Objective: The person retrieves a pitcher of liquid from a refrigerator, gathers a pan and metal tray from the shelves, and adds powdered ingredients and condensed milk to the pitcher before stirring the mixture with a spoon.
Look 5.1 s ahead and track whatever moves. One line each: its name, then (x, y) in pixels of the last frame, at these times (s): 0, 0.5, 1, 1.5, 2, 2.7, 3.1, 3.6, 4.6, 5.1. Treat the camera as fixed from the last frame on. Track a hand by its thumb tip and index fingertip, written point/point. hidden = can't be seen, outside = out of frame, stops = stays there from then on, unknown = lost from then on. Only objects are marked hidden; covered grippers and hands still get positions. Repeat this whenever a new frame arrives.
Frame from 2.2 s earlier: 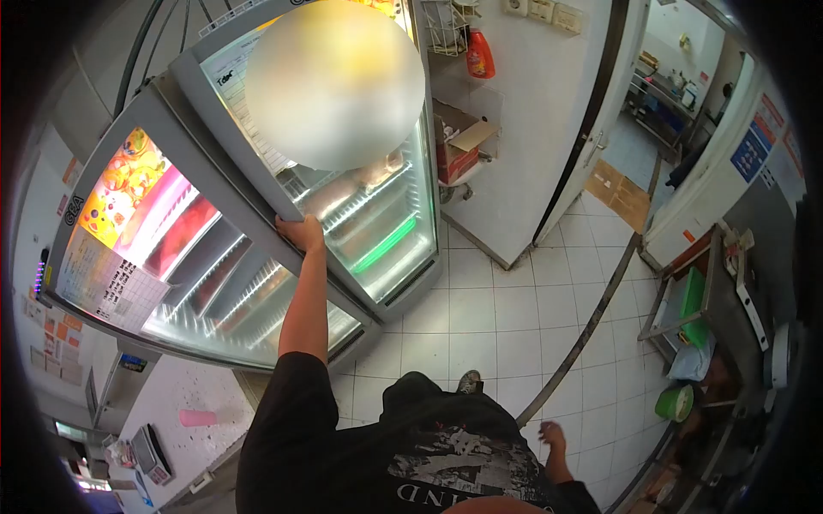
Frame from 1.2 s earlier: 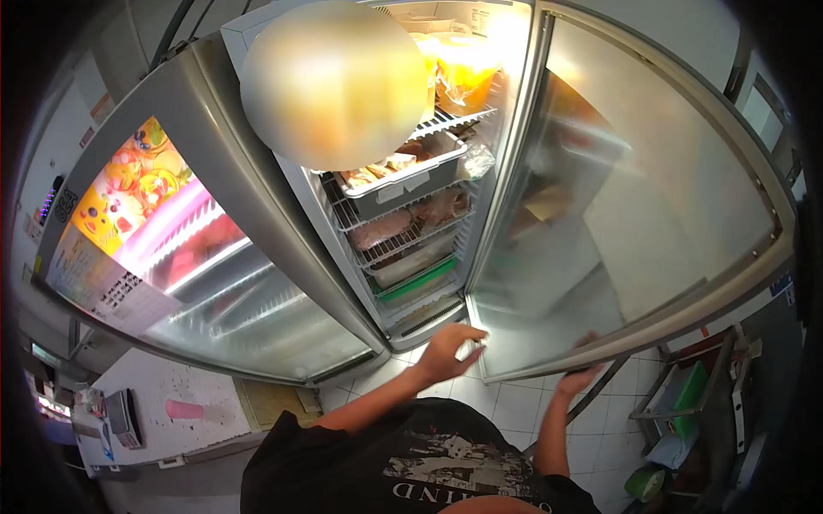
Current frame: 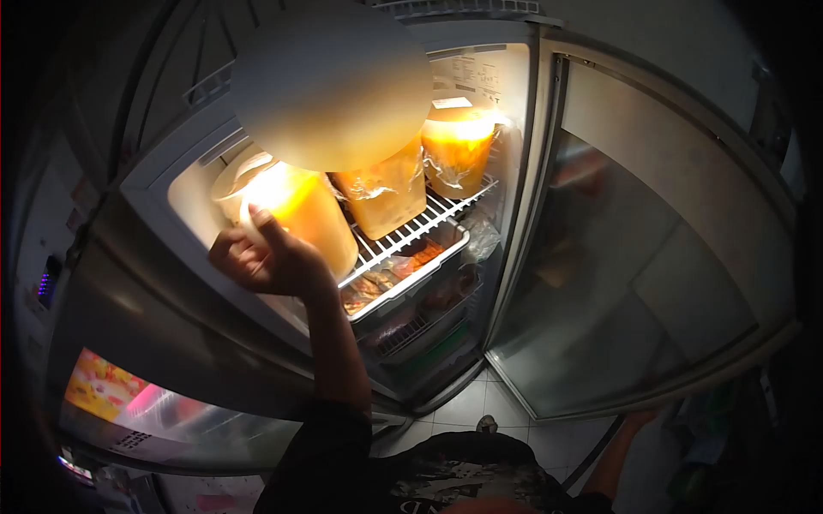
glass refrigerator door: (637, 244) (639, 247) (647, 257) (635, 263) (427, 243) (496, 314) (496, 314) (496, 314) hidden hidden
plastic pitcher of orange liquid: (289, 216) (327, 231) (386, 428) outside outside hidden hidden hidden (789, 283) hidden
left hand: (252, 206)/(246, 231) (226, 271)/(239, 294) (279, 386)/(274, 383) (237, 466)/(241, 455) (326, 497)/(328, 482) (725, 436)/(722, 429) (765, 406)/(764, 404) (768, 394)/(768, 391) (729, 219)/(729, 219) (748, 130)/(748, 126)
right hand: (660, 398)/(661, 380) (671, 380)/(671, 364) (661, 390)/(662, 378) (548, 454)/(546, 439) (432, 468)/(419, 454) (721, 482)/(720, 471) unknown

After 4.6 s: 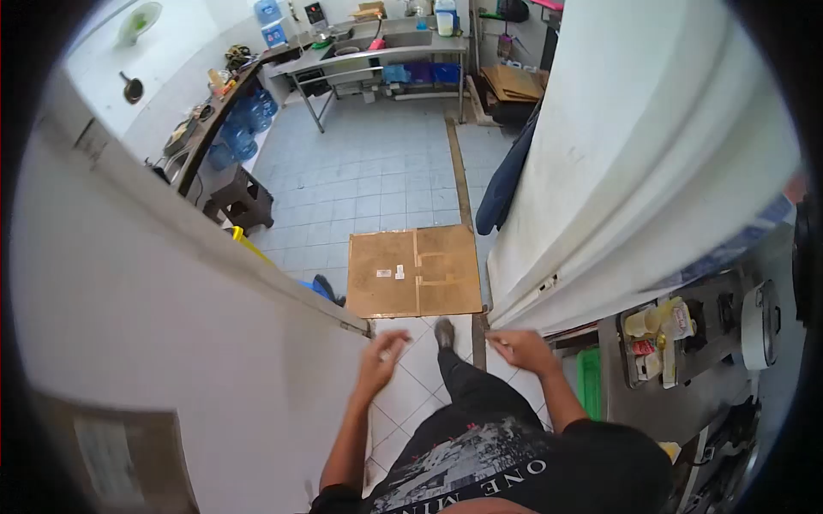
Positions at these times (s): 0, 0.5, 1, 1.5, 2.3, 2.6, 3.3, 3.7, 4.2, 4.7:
copper-colored frying pan: hidden hidden hidden outside outside outside outside outside outside (413, 30)
left hand: (401, 343)/(404, 335) (244, 8)/outside outside outside outside outside outside outside (512, 115)/(520, 126) (487, 132)/(498, 145)
right hand: (495, 346)/(493, 337) (439, 1)/outside (411, 2)/outside (465, 33)/(465, 33) outside outside outside outside (535, 8)/(527, 9) (460, 31)/(453, 35)

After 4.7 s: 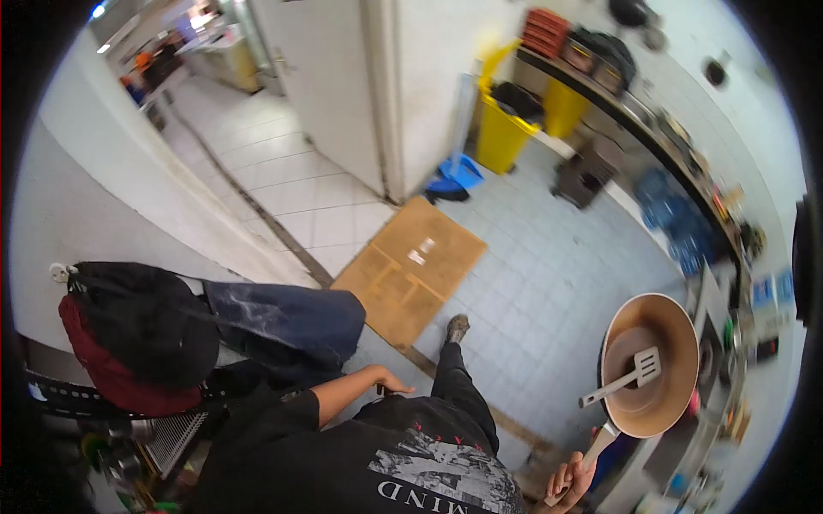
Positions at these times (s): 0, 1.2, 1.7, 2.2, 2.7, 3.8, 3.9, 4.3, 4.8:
copper-colored frying pan: (649, 365) (245, 76) (209, 70) (156, 108) (112, 171) (118, 257) (123, 261) stops
gray slotted spatula: (628, 375) (272, 114) (231, 96) (178, 126) (134, 188) (155, 258) (142, 256) (124, 260) hidden
left hand: (416, 388)/(400, 396) (247, 144)/(249, 151) (253, 183)/(259, 192) (180, 172)/(186, 178) (149, 192)/(154, 196) (94, 215)/(98, 217) (92, 218)/(96, 220) (80, 254)/(83, 254) (68, 312)/(72, 315)
right hand: (583, 462)/(589, 444) (272, 65)/(268, 76) (229, 62)/(227, 70) (174, 95)/(175, 102) (128, 144)/(129, 154) (110, 233)/(114, 237) (113, 238)/(119, 241) (95, 256)/(98, 260) (70, 285)/(71, 287)

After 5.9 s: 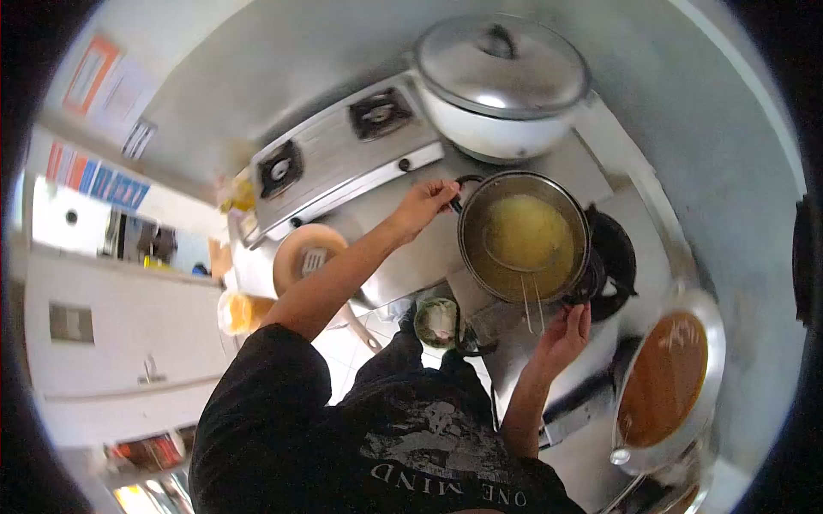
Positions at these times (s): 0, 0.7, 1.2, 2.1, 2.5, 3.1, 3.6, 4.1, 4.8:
copper-colored frying pan: (310, 261) (310, 261) (310, 261) (326, 273) (451, 264) (601, 264) stops
gray slotted spatula: (314, 263) (314, 263) (314, 263) (316, 286) (424, 272) (582, 246) (585, 246) stops
black two-handled pot with strainer: (523, 238) (259, 155) stops
left hand: (451, 186)/(457, 191) (217, 174)/(225, 177) (226, 178)/(234, 181) (206, 254)/(215, 238) (244, 288)/(262, 273) (415, 307)/(420, 309) (440, 331)/(442, 324) (466, 343)/(453, 332) (533, 220)/(537, 202)
right hand: (577, 307)/(584, 297) (298, 127)/(302, 131) (279, 130)/(288, 136) (358, 325)/(371, 328) (448, 361)/(454, 370) (546, 314)/(540, 326) (540, 297)/(535, 305) (535, 302)/(523, 296) (531, 332)/(518, 322)

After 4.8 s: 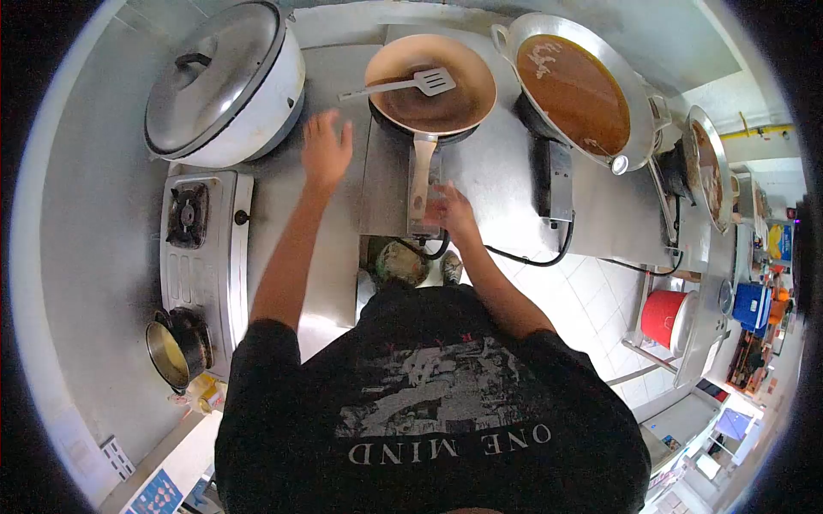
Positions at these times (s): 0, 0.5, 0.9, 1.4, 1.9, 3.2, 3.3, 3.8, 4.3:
gray slotted spatula: (405, 85) (394, 83) (341, 273) (306, 386) (299, 440) hidden hidden hidden hidden
left hand: (347, 122)/(334, 110) (359, 128)/(348, 133) (383, 313)/(381, 310) (331, 388)/(318, 385) (377, 452)/(372, 445) (283, 497)/(288, 496) (264, 494)/(268, 493) (193, 462)/(196, 460) (142, 410)/(146, 409)
right hand: (449, 182)/(434, 189) (499, 260)/(491, 261) (462, 304)/(455, 306) (423, 356)/(420, 353) (378, 472)/(375, 466) (213, 470)/(212, 465) (232, 441)/(232, 436) (201, 438)/(205, 437) (122, 403)/(122, 398)

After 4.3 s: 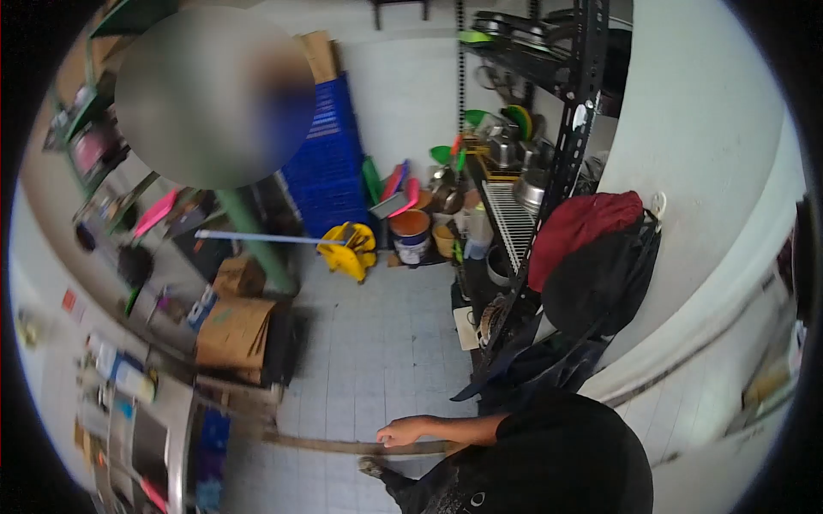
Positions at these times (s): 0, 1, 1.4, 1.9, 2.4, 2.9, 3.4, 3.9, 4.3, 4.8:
rectangular steel tray: hidden hidden (541, 15) (570, 8) (533, 31) (254, 321) (347, 467) outside outside (683, 454)
wire mesh basket: hidden hidden (546, 28) (572, 15) (527, 1) (221, 322) (341, 480) outside outside hidden
left hand: (386, 493)/(389, 494) (387, 254)/(391, 257) (441, 201)/(445, 205) (438, 226)/(446, 229) (432, 244)/(436, 249) (415, 303)/(416, 309) (418, 428)/(412, 438) outside (644, 499)/(641, 499) (693, 426)/(687, 426)
right hand: (388, 444)/(382, 439) (535, 19)/(539, 7) (538, 26)/(545, 10) (570, 1)/outside outside (200, 298)/(169, 315) (300, 450)/(300, 461) outside outside unknown

